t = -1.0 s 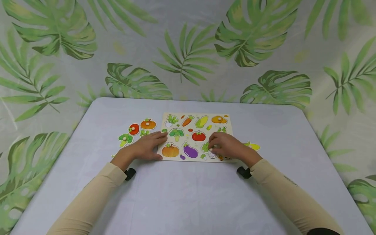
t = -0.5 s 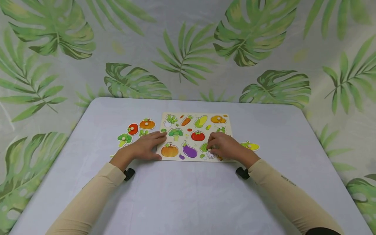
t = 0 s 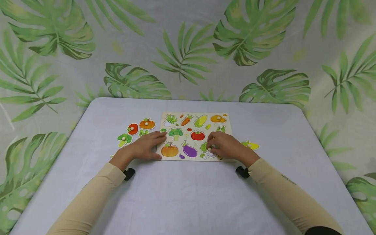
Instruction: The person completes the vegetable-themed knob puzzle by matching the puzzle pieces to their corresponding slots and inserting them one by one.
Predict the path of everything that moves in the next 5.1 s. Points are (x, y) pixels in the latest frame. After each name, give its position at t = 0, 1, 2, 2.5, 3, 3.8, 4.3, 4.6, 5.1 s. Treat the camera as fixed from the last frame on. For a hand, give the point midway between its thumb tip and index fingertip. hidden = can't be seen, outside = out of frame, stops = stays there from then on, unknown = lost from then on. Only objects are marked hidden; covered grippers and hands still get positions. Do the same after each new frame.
yellow corn puzzle piece: (250, 146) hidden (248, 146) (248, 146) (248, 147) (247, 145) (239, 134) (230, 129) (223, 126)
right hand: (210, 151) (227, 142) (251, 145) (250, 146) (249, 146) (248, 144) (240, 133) (232, 128) (226, 126)

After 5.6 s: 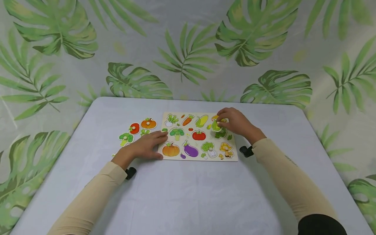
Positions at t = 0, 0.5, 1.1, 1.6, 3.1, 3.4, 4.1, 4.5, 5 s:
yellow corn puzzle piece: (216, 124) (207, 122) (202, 122) stops
right hand: (219, 124) (209, 121) (204, 120) (203, 121) (203, 121) (202, 120) (203, 121) (203, 120) (217, 115)

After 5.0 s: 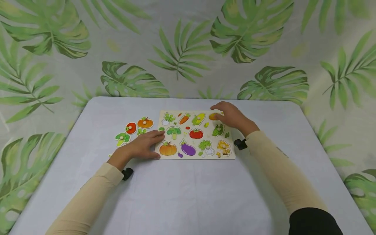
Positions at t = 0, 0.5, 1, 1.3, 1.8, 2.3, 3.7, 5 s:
green broccoli puzzle piece: (122, 138) (122, 138) (122, 138) (122, 138) (122, 138) (122, 138) (124, 139) (135, 133)
right hand: (214, 113) (231, 126) (231, 136) (228, 138) (229, 141) stops

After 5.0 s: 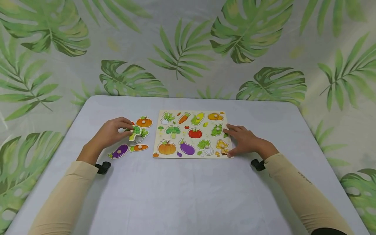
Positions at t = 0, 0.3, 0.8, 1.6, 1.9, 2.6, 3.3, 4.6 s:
green broccoli puzzle piece: (135, 132) (142, 133) (154, 133) (163, 132) (164, 133) (169, 131) (172, 131) (173, 131)
left hand: (136, 131) (144, 133) (156, 133) (165, 132) (166, 132) (171, 130) (174, 130) (175, 131)

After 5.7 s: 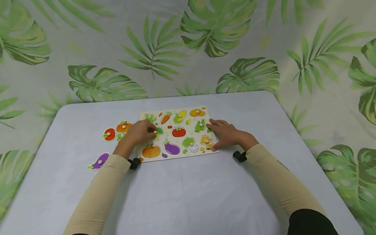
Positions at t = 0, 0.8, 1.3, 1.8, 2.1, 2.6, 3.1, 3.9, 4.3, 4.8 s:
left hand: (160, 132) (135, 130) (119, 127) (128, 123) stops

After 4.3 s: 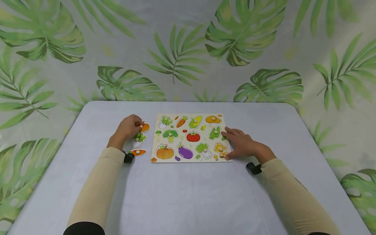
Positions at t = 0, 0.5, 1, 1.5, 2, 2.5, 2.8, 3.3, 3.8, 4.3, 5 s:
orange pumpkin puzzle piece: (142, 127) (142, 126) (143, 123) (151, 125) (160, 139) (164, 153) stops
left hand: (146, 127) (145, 126) (147, 123) (154, 125) (163, 140) (167, 153) stops

